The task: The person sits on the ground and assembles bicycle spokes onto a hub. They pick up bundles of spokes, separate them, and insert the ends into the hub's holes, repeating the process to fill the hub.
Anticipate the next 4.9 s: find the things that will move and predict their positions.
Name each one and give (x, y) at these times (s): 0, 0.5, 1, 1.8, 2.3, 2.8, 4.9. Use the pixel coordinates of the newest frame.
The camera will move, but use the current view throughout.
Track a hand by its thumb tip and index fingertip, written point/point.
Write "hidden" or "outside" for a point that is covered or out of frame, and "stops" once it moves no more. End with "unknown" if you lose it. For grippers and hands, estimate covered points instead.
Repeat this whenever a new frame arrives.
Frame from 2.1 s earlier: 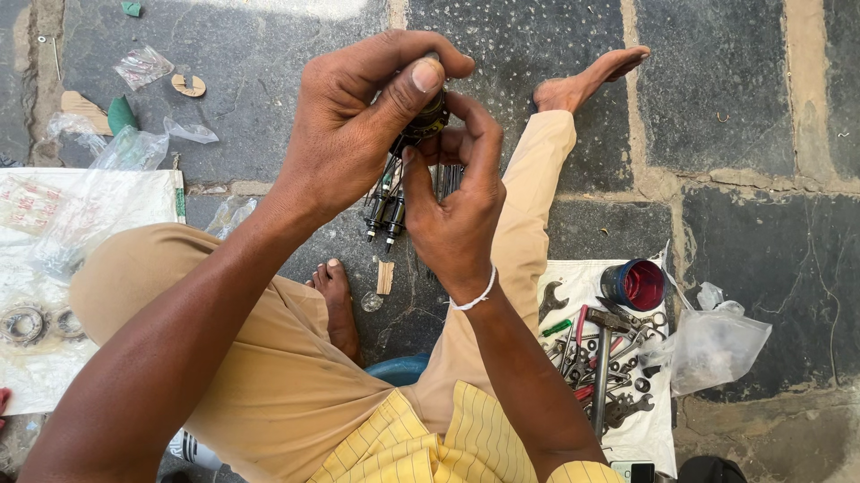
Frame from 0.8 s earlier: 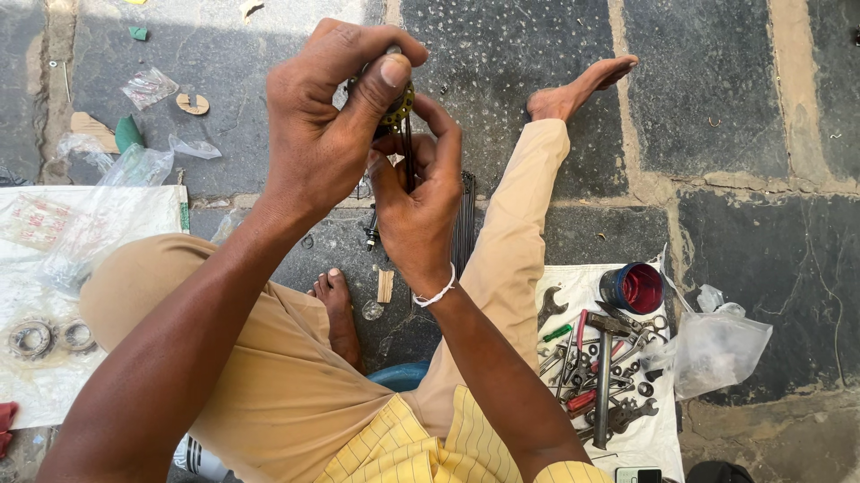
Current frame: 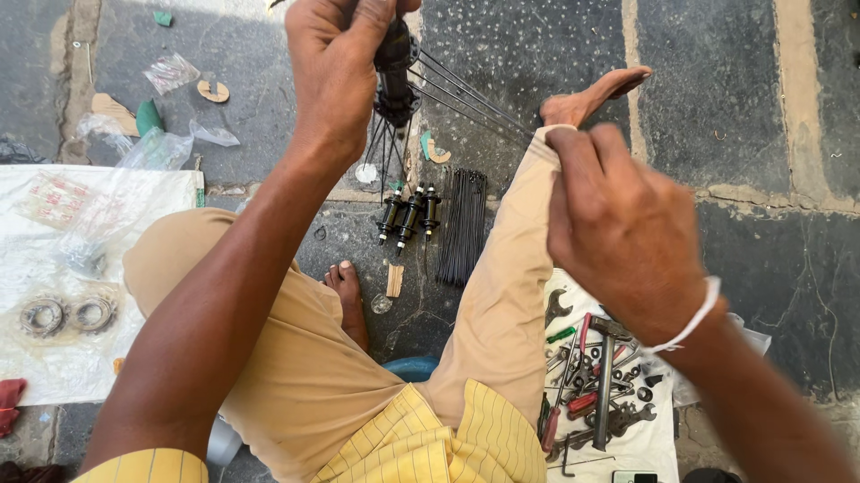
black bicycle hub with spokes: (394, 74) (456, 154) (426, 168) (372, 122) (416, 188) (412, 178) (402, 161)
left hand: outside/(401, 5) (460, 80)/(464, 54) (373, 14)/(367, 82) (273, 2)/(301, 48) (430, 51)/(445, 111) (366, 17)/(372, 96) (350, 143)/(370, 125)

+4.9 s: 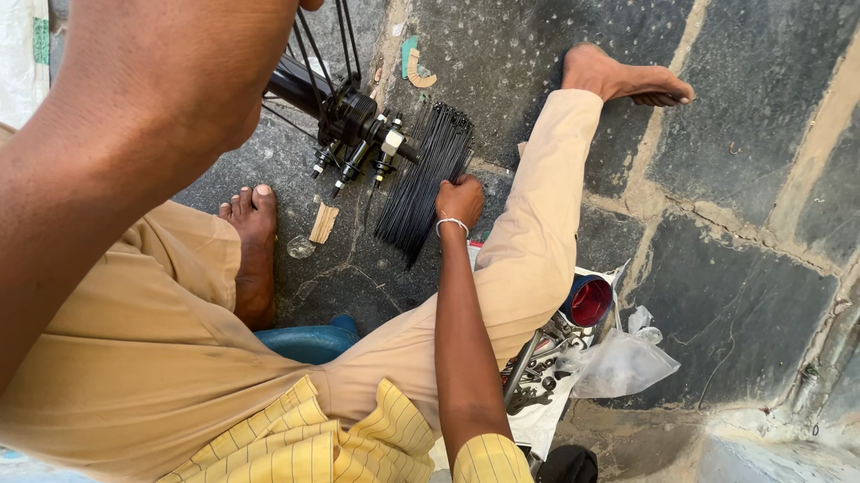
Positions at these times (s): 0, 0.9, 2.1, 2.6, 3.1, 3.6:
black bicycle hub with spokes: (320, 99) (320, 65) (284, 263) (278, 251) (296, 256) (298, 263)
bunch of black spokes: hidden (396, 217) (466, 419) (441, 460) (493, 460) (476, 453)
left hand: (226, 40)/(270, 18) (274, 13)/(284, 10) outside/(331, 70) outside/(326, 74) outside/(293, 59) outside/(302, 56)
right hand: (444, 174)/(455, 177) (388, 213)/(388, 207) (480, 459)/(486, 409) (408, 414)/(429, 380) (484, 467)/(487, 407) (462, 470)/(469, 416)

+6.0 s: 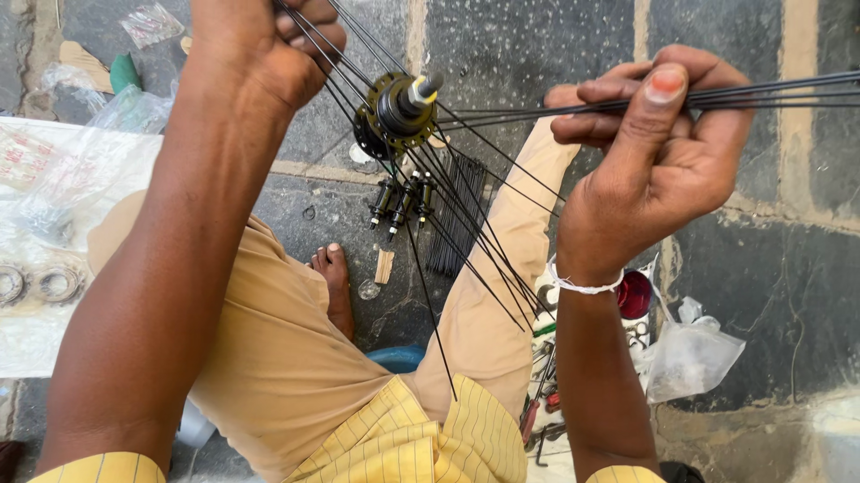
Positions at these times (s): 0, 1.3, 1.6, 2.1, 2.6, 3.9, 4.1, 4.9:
black bicycle hub with spokes: (395, 114) (449, 168) (449, 170) (457, 168) (457, 169) (459, 163) stops
bunch of black spokes: (652, 103) (756, 179) (744, 184) (714, 155) (660, 162) (616, 224) (583, 189) (603, 217)
left hand: outside (267, 54)/(329, 88) (287, 55)/(338, 86) (288, 54)/(342, 86) (293, 56)/(340, 87) (298, 61)/(340, 84) (301, 62)/(340, 83) (303, 68)/(340, 83)
right hand: (668, 80)/(651, 76) (822, 171)/(801, 153) (813, 173)/(796, 148) (764, 143)/(774, 116) (679, 140)/(695, 140) (626, 183)/(652, 196) (564, 187)/(587, 174) (611, 179)/(629, 178)

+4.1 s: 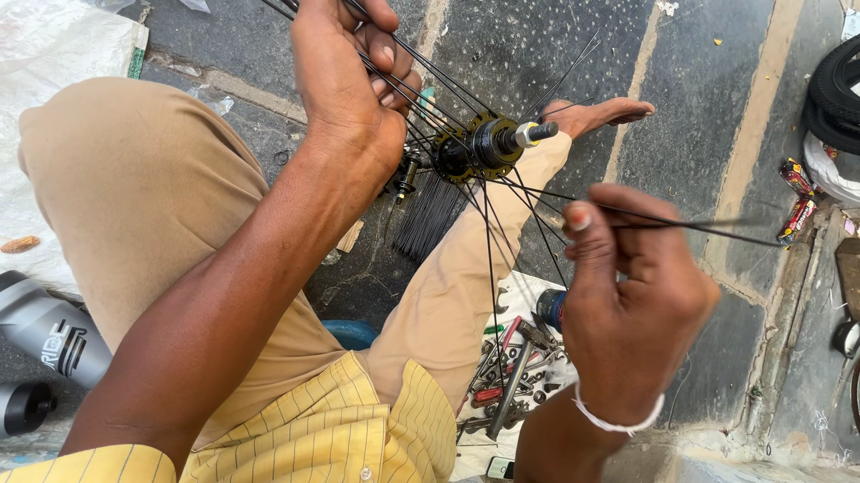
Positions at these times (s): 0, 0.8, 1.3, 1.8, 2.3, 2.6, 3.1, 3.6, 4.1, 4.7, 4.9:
black bicycle hub with spokes: (478, 149) (476, 147) (449, 133) (416, 99) (426, 111) (451, 121) (456, 126) (457, 128) (455, 128) (454, 123) (449, 123)
bunch of black spokes: (618, 211) (639, 244) hidden hidden hidden hidden hidden hidden hidden hidden hidden
bunch of black spokes: hidden hidden hidden hidden (585, 183) (641, 298) (585, 246) (589, 259) (570, 232) (560, 215) (563, 194)
left hand: outside/(375, 21) outside/(375, 22) outside/(348, 16) outside/(318, 21) outside/(326, 7) outside/(338, 2) outside/(344, 13) stops
right hand: (601, 204)/(624, 197) (664, 209)/(673, 213) (625, 154)/(634, 144) (452, 196)/(459, 195) (609, 180)/(608, 183) (703, 319)/(719, 309) (590, 217)/(613, 228) (579, 223)/(597, 240) (570, 206)/(587, 228) (540, 177)/(564, 198) (535, 164)/(553, 182)

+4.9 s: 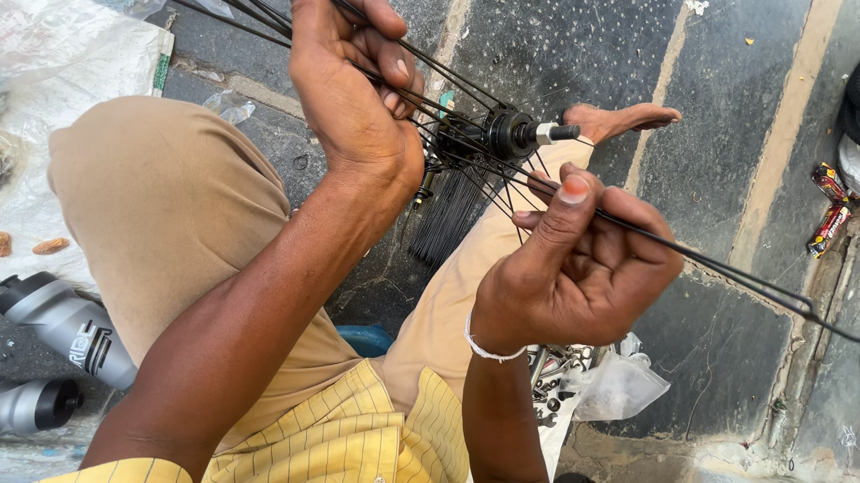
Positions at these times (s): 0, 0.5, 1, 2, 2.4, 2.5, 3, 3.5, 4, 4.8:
black bicycle hub with spokes: (484, 137) (487, 140) (436, 95) (425, 144) (436, 172) (440, 179) (446, 186) stops
bunch of black spokes: hidden hidden hidden (542, 197) (623, 229) (652, 270) (572, 340) (558, 348) (555, 349) (598, 363)
left hand: outside/(381, 27) outside/(376, 26) outside outside/(351, 16) outside/(434, 39) outside/(453, 48) outside/(470, 56) outside/(467, 46) outside/(466, 43) outside/(457, 37)
right hand: (582, 186)/(599, 205) (549, 199)/(621, 166) (531, 186)/(527, 190) (550, 187)/(545, 195) (619, 228)/(615, 217) (672, 308)/(657, 280) (640, 426)/(609, 383) (584, 438)/(576, 388) (578, 440)/(580, 393) (620, 398)/(599, 339)

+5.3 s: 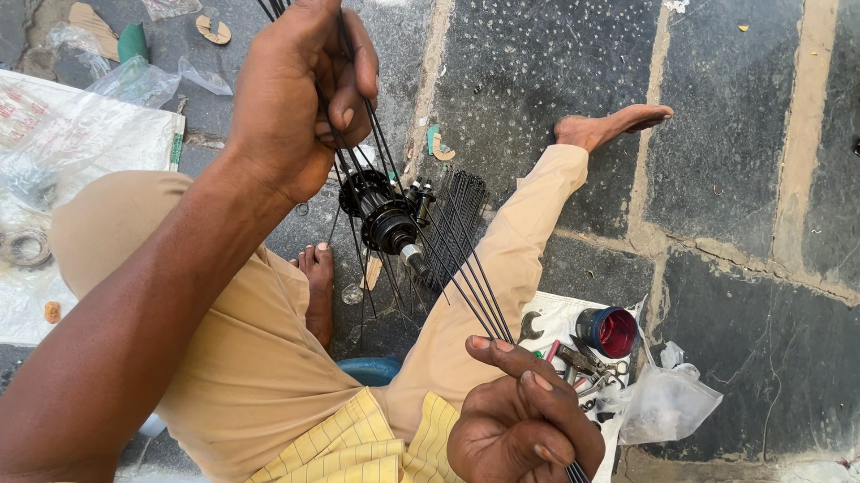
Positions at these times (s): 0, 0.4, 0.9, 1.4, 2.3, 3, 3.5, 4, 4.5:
black bicycle hub with spokes: (379, 212) (378, 213) (375, 194) (369, 192) (371, 193) (376, 191) (374, 191) (373, 180) (387, 178)
bunch of black spokes: (511, 349) (502, 348) (622, 360) (577, 367) (463, 239) (582, 329) (541, 258) hidden hidden
left hand: outside/(359, 82) outside/(357, 84) outside/(321, 46) outside/(302, 48) outside/(302, 45) outside/(276, 57) outside/(283, 53) (272, 23)/(301, 79) (288, 34)/(314, 98)
right hand: (557, 431)/(538, 374) (500, 376)/(495, 326) (675, 380)/(618, 335) (655, 424)/(616, 368) (475, 238)/(476, 223) (687, 368)/(623, 322) (458, 252)/(470, 188) (485, 202)/(489, 219) (479, 218)/(482, 226)

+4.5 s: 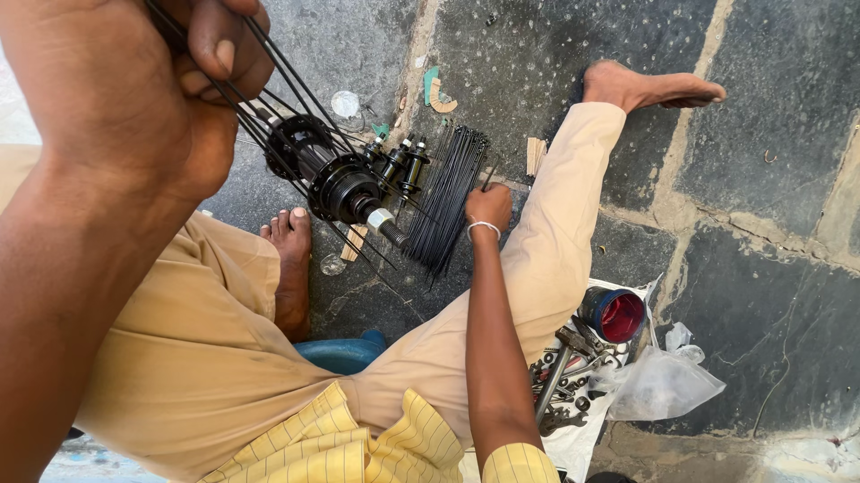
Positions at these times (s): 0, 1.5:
black bicycle hub with spokes: (324, 168) (302, 147)
bunch of black spokes: (481, 195) (536, 382)
left hand: outside/(196, 50) outside/(138, 12)
right hand: (481, 182)/(484, 191) (627, 445)/(643, 436)

